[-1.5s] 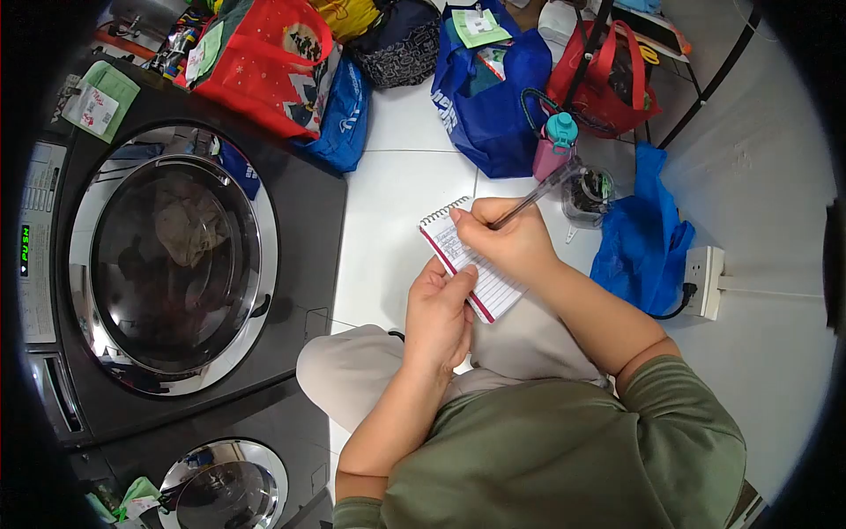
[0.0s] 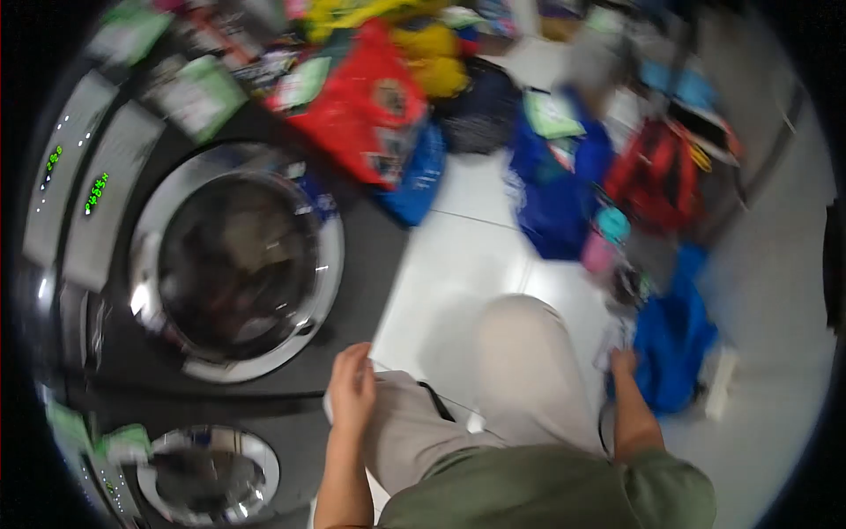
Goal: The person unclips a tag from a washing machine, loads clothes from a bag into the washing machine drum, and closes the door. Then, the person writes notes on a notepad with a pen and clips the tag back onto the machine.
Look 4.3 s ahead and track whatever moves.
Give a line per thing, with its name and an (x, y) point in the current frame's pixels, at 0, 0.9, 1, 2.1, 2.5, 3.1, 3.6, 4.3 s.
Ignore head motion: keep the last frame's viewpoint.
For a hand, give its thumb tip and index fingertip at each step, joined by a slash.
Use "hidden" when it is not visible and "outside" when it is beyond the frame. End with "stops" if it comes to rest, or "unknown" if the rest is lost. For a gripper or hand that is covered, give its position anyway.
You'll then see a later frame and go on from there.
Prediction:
left hand: (371, 365)/(370, 349) (340, 382)/(341, 377) (330, 387)/(331, 383) (331, 358)/(334, 357) (356, 361)/(352, 352) (256, 189)/(266, 198) (314, 10)/(320, 17) outside
right hand: (610, 349)/(621, 345) (225, 148)/(206, 138) (213, 136)/(198, 122) (197, 103)/(182, 114) (279, 96)/(275, 96) outside outside outside

